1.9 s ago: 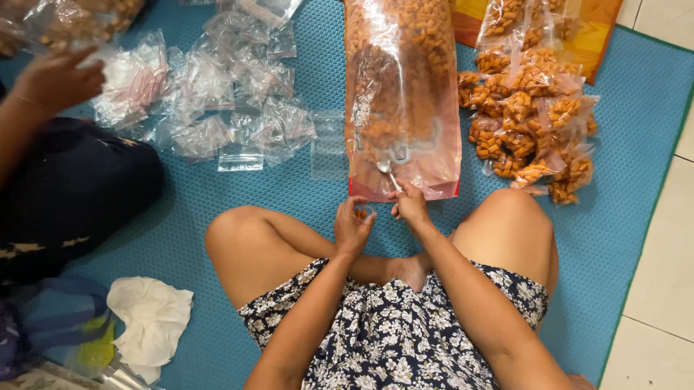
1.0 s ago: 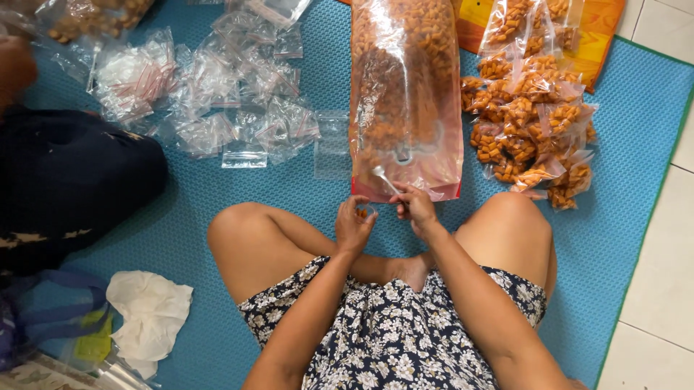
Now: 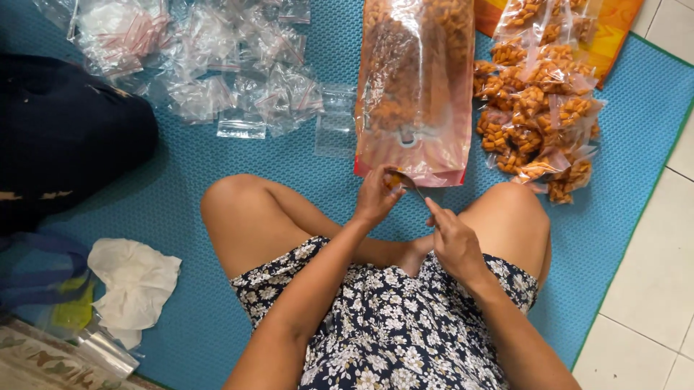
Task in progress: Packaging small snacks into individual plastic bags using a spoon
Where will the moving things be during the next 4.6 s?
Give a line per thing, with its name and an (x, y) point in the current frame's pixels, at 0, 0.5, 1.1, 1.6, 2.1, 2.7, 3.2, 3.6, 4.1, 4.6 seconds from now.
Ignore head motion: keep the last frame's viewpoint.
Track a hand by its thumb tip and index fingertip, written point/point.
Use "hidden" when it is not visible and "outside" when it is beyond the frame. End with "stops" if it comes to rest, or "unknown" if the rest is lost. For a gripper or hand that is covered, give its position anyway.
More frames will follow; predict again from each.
metal spoon: (415, 191) (414, 195) (390, 158) (410, 174) (397, 203) (409, 166) (387, 163) (406, 179) (396, 201) (425, 163)
small clear zip bag of orange snacks: (391, 182) (368, 195) (362, 201) (366, 201) (372, 192) stops
left hand: (404, 195)/(396, 169) (386, 202)/(376, 178) (377, 205)/(371, 187) (379, 203)/(373, 186) stops
right hand: (440, 226)/(427, 199) (427, 211)/(422, 197) (396, 169)/(394, 160) (423, 192)/(417, 178) (416, 230)/(405, 207) (415, 181)/(416, 170) (393, 175)/(392, 163) (422, 197)/(414, 182) (416, 229)/(401, 205) (436, 176)/(429, 159)

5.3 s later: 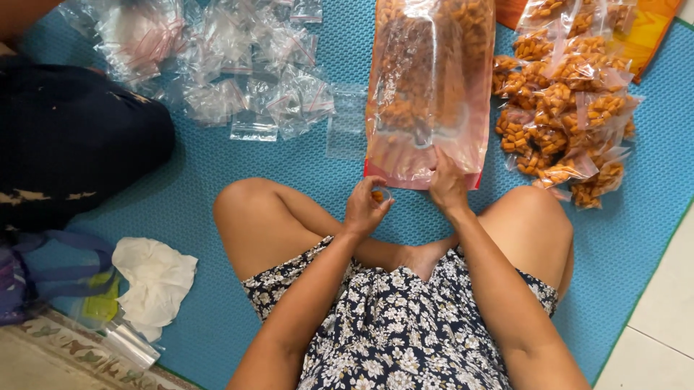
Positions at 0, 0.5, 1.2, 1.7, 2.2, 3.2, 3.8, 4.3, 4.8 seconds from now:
metal spoon: (434, 154) (418, 157) (413, 169) (403, 174) (412, 178) (427, 187) (402, 159) (410, 161) (411, 196)
right hand: (439, 169)/(435, 144) (424, 169)/(420, 154) (422, 184)/(413, 175) (417, 188)/(409, 175) (425, 194)/(417, 179) (435, 207)/(432, 188) (408, 171)/(408, 162) (417, 174)/(413, 161) (428, 220)/(420, 201)

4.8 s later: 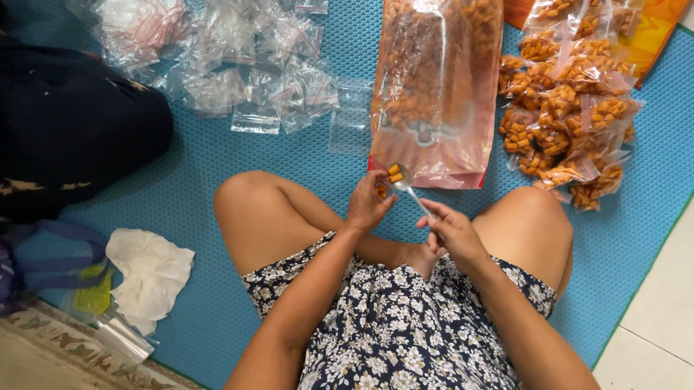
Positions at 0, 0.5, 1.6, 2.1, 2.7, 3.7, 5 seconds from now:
metal spoon: (413, 195) (409, 190) (431, 163) (411, 150) (420, 170) (437, 168) (419, 183)
left hand: (395, 200)/(386, 176) (396, 199)/(386, 175) (387, 185)/(387, 171) (395, 197)/(389, 171) stops
right hand: (430, 220)/(421, 201) (430, 227)/(418, 199) (430, 181)/(436, 169) (415, 162)/(415, 149) (438, 189)/(429, 175) (450, 186)/(444, 172) (444, 212)/(432, 191)

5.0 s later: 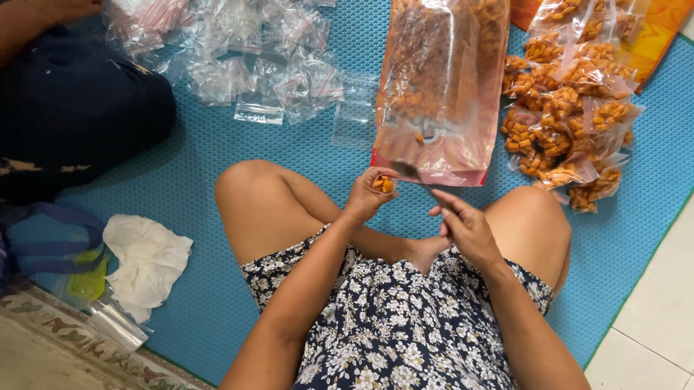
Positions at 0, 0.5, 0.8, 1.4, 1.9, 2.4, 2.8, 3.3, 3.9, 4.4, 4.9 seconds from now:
metal spoon: (421, 182) (425, 165) (410, 169) stops
small clear zip bag of orange snacks: (383, 185) (383, 187) (386, 192) (389, 196) (406, 188) (404, 213) (394, 201) (395, 208) (405, 187) (411, 190) (401, 190)
left hand: (402, 195)/(397, 174) (403, 200)/(400, 169) (401, 206)/(398, 170) (406, 211)/(405, 177) (391, 177)/(396, 161) (409, 206)/(409, 177) (395, 183)/(394, 179) (401, 188)/(399, 185) (397, 183)/(393, 177) (403, 189)/(398, 181) (392, 179)/(391, 176)
right hand: (445, 211)/(434, 191) (432, 184)/(434, 164) (396, 214)/(401, 180) (397, 201)/(396, 191) (427, 181)/(422, 180) (411, 206)/(407, 205) (406, 190)/(402, 180) (398, 202)/(398, 196) (394, 204)/(396, 178) (391, 206)/(395, 189) (397, 189)/(396, 180)

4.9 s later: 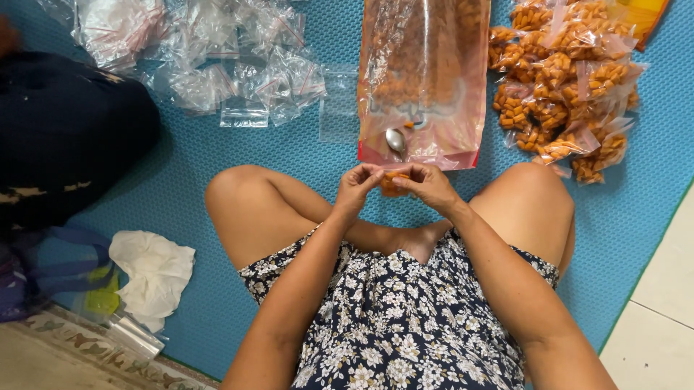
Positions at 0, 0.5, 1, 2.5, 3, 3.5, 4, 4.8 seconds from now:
small clear zip bag of orange snacks: (393, 182) (386, 180) (385, 179) (392, 191) (390, 195) (392, 196) (390, 198) (384, 189)
left hand: (383, 171)/(382, 169) (380, 168)/(380, 166) (387, 171)/(383, 165) (391, 178)/(387, 172) (391, 180)/(388, 180) (393, 180)/(389, 175) (394, 182)/(390, 177) (379, 176)/(378, 176)
right hand: (386, 181)/(386, 172) (399, 172)/(399, 164) (399, 170)/(400, 161) (402, 177)/(403, 173) (399, 184)/(396, 170) (397, 186)/(394, 167) (393, 185)/(391, 184) (396, 177)/(398, 178)

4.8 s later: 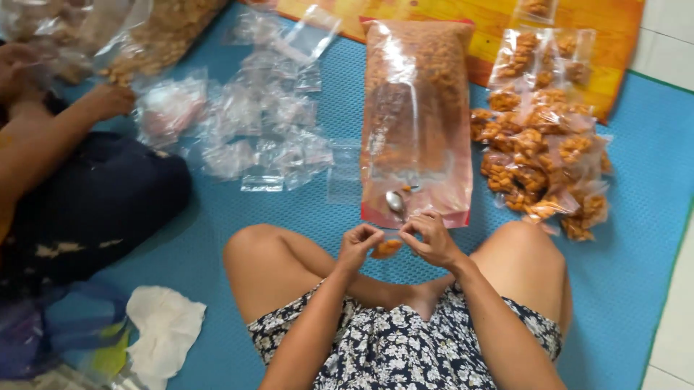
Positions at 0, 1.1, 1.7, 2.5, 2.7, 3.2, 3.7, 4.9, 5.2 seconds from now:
small clear zip bag of orange snacks: (387, 245) (562, 204) (544, 210) (562, 217) stops
small empty clear zip bag: hidden hidden (283, 175) (335, 199) (388, 233) (394, 248) (391, 244) (395, 262) (391, 252)
left hand: (383, 234)/(382, 234) (308, 191)/(306, 183) (291, 192)/(294, 189) (331, 197)/(324, 200) (377, 230)/(367, 215) (389, 252)/(385, 229) (377, 236)/(376, 231) (415, 278)/(399, 232) (402, 264)/(394, 234)
right hand: (398, 234)/(400, 235) (585, 216)/(590, 218) (547, 199)/(565, 196) (500, 201)/(493, 207) (414, 240)/(424, 210) (402, 242)/(402, 240) (396, 248)/(406, 226) (391, 250)/(398, 235) (392, 248)/(395, 241)

